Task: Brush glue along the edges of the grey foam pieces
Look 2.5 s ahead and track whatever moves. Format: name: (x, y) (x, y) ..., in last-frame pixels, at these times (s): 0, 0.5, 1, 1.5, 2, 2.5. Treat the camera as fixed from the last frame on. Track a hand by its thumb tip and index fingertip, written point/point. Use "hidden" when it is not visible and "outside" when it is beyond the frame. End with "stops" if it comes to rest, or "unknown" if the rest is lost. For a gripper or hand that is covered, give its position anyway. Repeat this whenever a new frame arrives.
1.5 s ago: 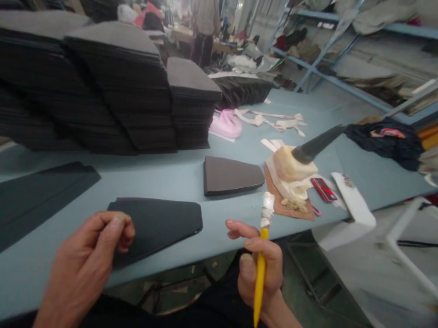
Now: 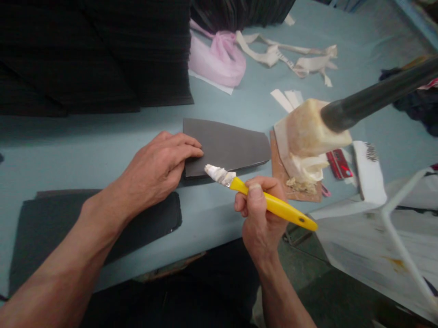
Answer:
yellow-handled glue brush: (259, 196) (248, 211) (219, 219) (236, 211) (218, 221) (246, 218)
left hand: (185, 157)/(204, 159) (182, 157)/(203, 159) (177, 161)/(202, 156) stops
right hand: (252, 184)/(243, 190) (226, 202)/(221, 203) (198, 209)/(193, 209) (216, 204)/(209, 205) (199, 217)/(192, 214) (228, 207)/(221, 208)

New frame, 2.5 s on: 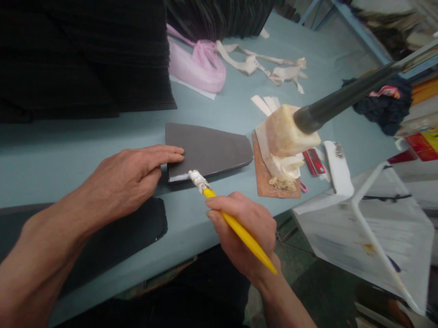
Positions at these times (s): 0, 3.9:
yellow-handled glue brush: (228, 219) (284, 150)
right hand: (211, 209)/(203, 211) (267, 146)/(261, 144)

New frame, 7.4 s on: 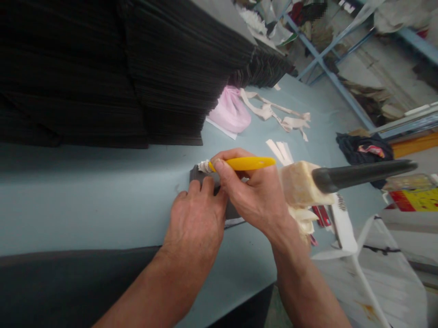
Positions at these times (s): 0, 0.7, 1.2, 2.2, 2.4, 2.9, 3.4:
yellow-handled glue brush: (235, 164) (284, 175) (251, 169) (227, 160) (274, 166) (353, 240) (347, 282)
left hand: (213, 202)/(219, 193) (215, 200)/(220, 189) (215, 200)/(219, 193) (215, 201)/(216, 187) (217, 201)/(220, 191) (218, 196)/(217, 183) (216, 211)/(216, 179)
right hand: (212, 160)/(210, 168) (264, 164)/(256, 171) (236, 159)/(231, 168) (206, 147)/(204, 158) (253, 147)/(247, 157) (346, 223)/(326, 219) (321, 261)/(319, 255)

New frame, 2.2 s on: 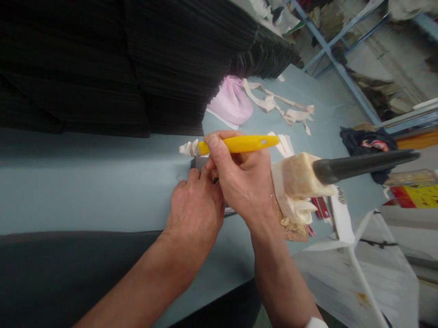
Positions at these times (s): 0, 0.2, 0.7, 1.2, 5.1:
yellow-handled glue brush: (228, 146) (275, 150) (350, 224) (341, 264) hidden
left hand: (215, 190)/(217, 177) (217, 190)/(221, 181) (219, 185)/(218, 173) (217, 199)/(217, 169) unknown
right hand: (207, 132)/(205, 145) (254, 130)/(248, 143) (344, 208)/(324, 205) (317, 245)/(316, 239) unknown

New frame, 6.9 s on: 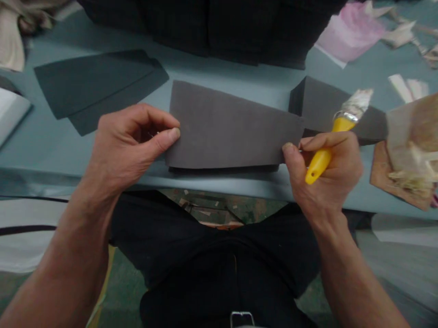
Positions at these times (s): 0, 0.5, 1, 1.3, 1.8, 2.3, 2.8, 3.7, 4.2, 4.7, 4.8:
yellow-handled glue brush: (339, 135) (337, 126) (326, 129) (326, 129) (324, 128) stops
tapered grey foam piece: (229, 129) (226, 127) (226, 137) (227, 138) stops
left hand: (178, 133)/(176, 129) (182, 129)/(183, 124) (185, 137)/(184, 134) (187, 138)/(185, 135) (187, 137)/(184, 135) (191, 140)/(186, 138) (193, 145)/(187, 137) (192, 149)/(189, 142) stops
right hand: (283, 146)/(303, 151) (282, 147)/(293, 151) (278, 149)/(291, 153) (279, 148)/(291, 153) (280, 150)/(292, 154) (279, 152)/(291, 159) (277, 154)/(290, 160) (276, 153)/(288, 159) (276, 154)/(286, 157) stops

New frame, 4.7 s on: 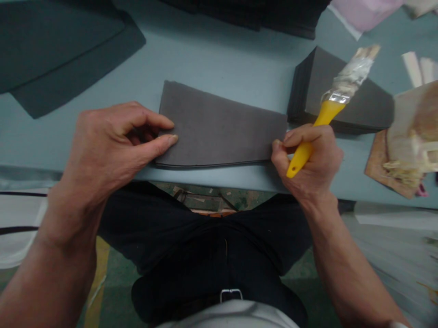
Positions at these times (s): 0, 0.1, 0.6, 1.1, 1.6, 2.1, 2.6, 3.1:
left hand: (178, 136)/(174, 129) (178, 137)/(175, 130) (177, 136)/(174, 131) (175, 134)/(173, 127) (174, 137)/(173, 127) (174, 135)/(169, 125) (169, 135)/(171, 126) (176, 141)/(174, 128)

